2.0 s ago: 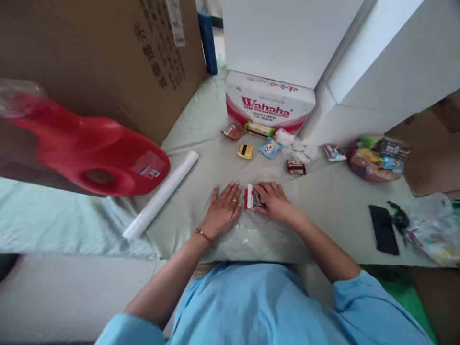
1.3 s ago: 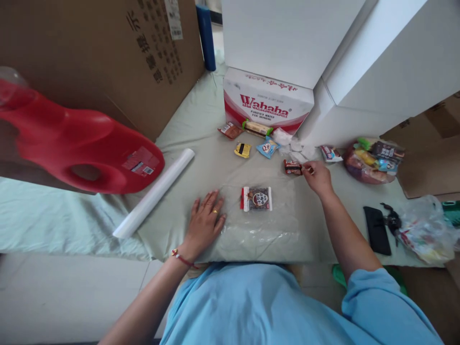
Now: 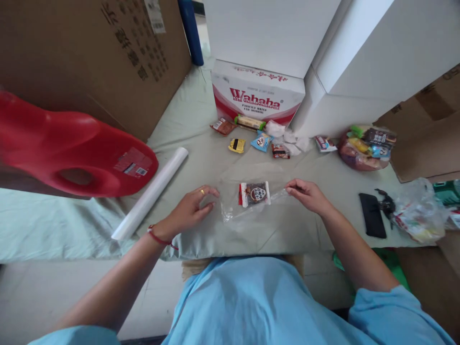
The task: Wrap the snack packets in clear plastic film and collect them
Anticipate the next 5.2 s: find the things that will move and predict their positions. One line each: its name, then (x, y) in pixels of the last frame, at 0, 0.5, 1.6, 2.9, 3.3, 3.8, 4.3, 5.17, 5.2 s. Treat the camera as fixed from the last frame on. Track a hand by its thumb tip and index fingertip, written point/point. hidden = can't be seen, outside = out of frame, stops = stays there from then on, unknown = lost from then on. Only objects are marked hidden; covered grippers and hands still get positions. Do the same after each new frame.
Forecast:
clear plastic film sheet: (254, 198) (255, 201) (252, 197) (254, 191) (257, 189) (258, 187) (246, 186) (256, 195) (257, 195)
left hand: (216, 204)/(219, 200) (222, 221)/(230, 223) (227, 212)/(232, 196) (220, 181)/(219, 185) (242, 200)/(250, 193) (257, 196)/(263, 189) (257, 198)/(262, 191) (237, 195)/(232, 196) (237, 196)/(232, 198)
right hand: (288, 190)/(287, 192) (296, 221)/(291, 221) (243, 209)/(244, 207) (279, 181)/(281, 185) (277, 184)/(279, 186) (270, 165)/(267, 160) (259, 181)/(250, 182) (263, 200)/(251, 202) (263, 200)/(251, 202)

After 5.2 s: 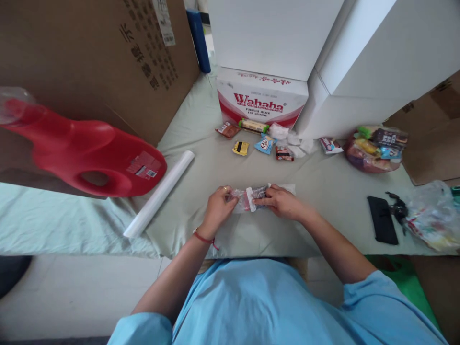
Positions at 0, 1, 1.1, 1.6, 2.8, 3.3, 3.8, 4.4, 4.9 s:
brown snack packet with red and white ends: (257, 197) (262, 195) (262, 195) (238, 197) (260, 207) (321, 167) (319, 160) (316, 153) (321, 154)
clear plastic film sheet: (260, 197) (269, 195) (269, 195) (238, 197) (260, 209) (321, 167) (319, 160) (316, 153) (321, 154)
clear plastic film sheet: hidden hidden hidden hidden (296, 150) (296, 150) (296, 150) (296, 150) (287, 163)
left hand: (240, 198)/(236, 199) (261, 207)/(266, 197) (260, 207)/(266, 198) (245, 220)/(251, 222) (262, 210)/(261, 206) (240, 209)/(240, 210) (233, 220)/(237, 221) (232, 222)/(237, 223) (237, 220)/(239, 219)
right hand: (266, 202)/(255, 204) (278, 189)/(281, 190) (271, 185)/(276, 186) (238, 195)/(238, 196) (267, 204)/(263, 201) (327, 163)/(324, 158) unknown

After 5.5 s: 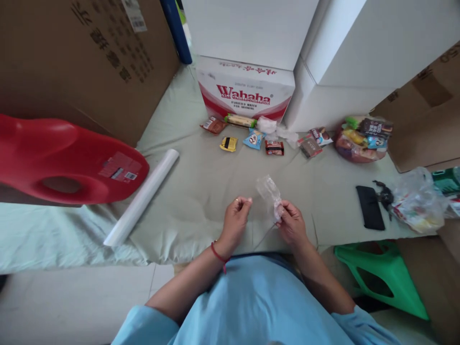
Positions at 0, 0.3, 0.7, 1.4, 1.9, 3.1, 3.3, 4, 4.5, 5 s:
clear plastic film sheet: (270, 196) (263, 203) (268, 205) (268, 206) (271, 202) (269, 212) (272, 206) (260, 207) (249, 203) (248, 195)
left hand: (255, 198)/(250, 209) (264, 205)/(259, 210) (263, 212)/(257, 215) (262, 216)/(258, 217) (257, 216)/(247, 220) (250, 196)/(246, 201) (248, 194)/(242, 205) (245, 200)/(244, 203) (219, 197)/(219, 202) (218, 210)/(229, 206)
right hand: (278, 207)/(274, 207) (270, 214)/(265, 216) (275, 205)/(273, 209) (284, 200)/(285, 200) (283, 204)/(282, 206) (299, 203)/(296, 201) (303, 196)/(300, 194) (270, 198)/(268, 199) (274, 193)/(274, 198) (277, 198)/(277, 201)

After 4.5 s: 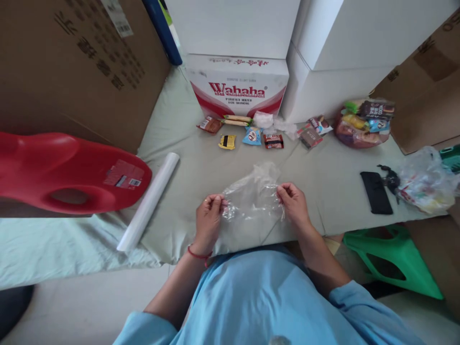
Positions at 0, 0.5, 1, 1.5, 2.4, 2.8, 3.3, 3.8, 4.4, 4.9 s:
light blue snack packet: (252, 136) (252, 136) (252, 136) (251, 135) (254, 187) (253, 186) (254, 190) (254, 190) (254, 190) (249, 184)
clear plastic film sheet: (252, 198) (251, 190) (251, 196) (251, 196) (251, 196) (251, 196) (251, 196) (254, 197) (249, 188) (247, 178)
left hand: (222, 195)/(223, 200) (222, 208)/(233, 203) (244, 216)/(239, 190) (240, 209)/(238, 190) unknown
right hand: (277, 186)/(278, 191) (280, 191)/(281, 194) (294, 182)/(291, 180) (257, 154)/(254, 144) (258, 181)/(257, 168) (255, 193)/(245, 178) (274, 220)/(269, 197) (285, 202)/(281, 203) (272, 185)/(264, 181) (257, 194)/(249, 188)

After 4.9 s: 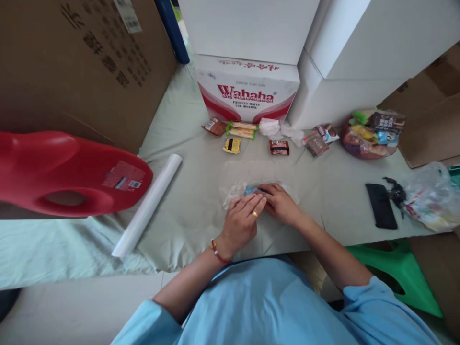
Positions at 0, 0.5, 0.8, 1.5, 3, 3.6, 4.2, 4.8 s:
light blue snack packet: (253, 191) (261, 195) (260, 196) (256, 197) (258, 196) (247, 197) (258, 191) (264, 203)
clear plastic film sheet: (253, 187) (256, 185) (255, 184) (248, 196) (269, 199) (247, 197) (259, 191) (264, 203)
left hand: (250, 212)/(266, 200) (256, 208)/(270, 198) (257, 207)/(269, 199) (227, 205)/(235, 206) (261, 219)/(270, 198) (234, 210)/(236, 200) (235, 200)/(234, 193) (268, 198)/(265, 200)
right hand: (261, 201)/(253, 195) (258, 164)/(256, 150) (258, 164)/(257, 165) (264, 209)/(250, 207) (283, 193)/(284, 196) (244, 188)/(243, 187) (259, 202)/(257, 206) (274, 203)/(270, 193)

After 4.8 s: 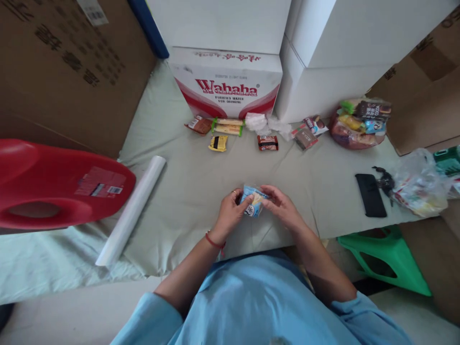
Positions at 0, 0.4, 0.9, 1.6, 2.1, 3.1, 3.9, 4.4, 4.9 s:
light blue snack packet: (252, 201) (328, 152) (326, 143) stops
clear plastic film sheet: (252, 201) (328, 152) (326, 143) stops
clear plastic film sheet: (276, 124) (276, 124) (276, 124) (272, 122) (257, 167) (252, 217) (252, 213) (251, 213) (245, 196)
left hand: (256, 196)/(253, 197) (238, 203)/(237, 202) (219, 215)/(222, 215) (217, 216)/(224, 213) (225, 210)/(228, 209) (241, 213)/(239, 212) (234, 212)/(230, 206) (232, 202)/(234, 209) (226, 204)/(224, 204)
right hand: (262, 201)/(258, 190) (332, 155)/(337, 156) (332, 144)/(336, 146) (275, 128)/(273, 124) (263, 178)/(262, 178) (261, 209)/(262, 211) (269, 202)/(270, 203) (267, 206)/(269, 208) (267, 204)/(267, 210)

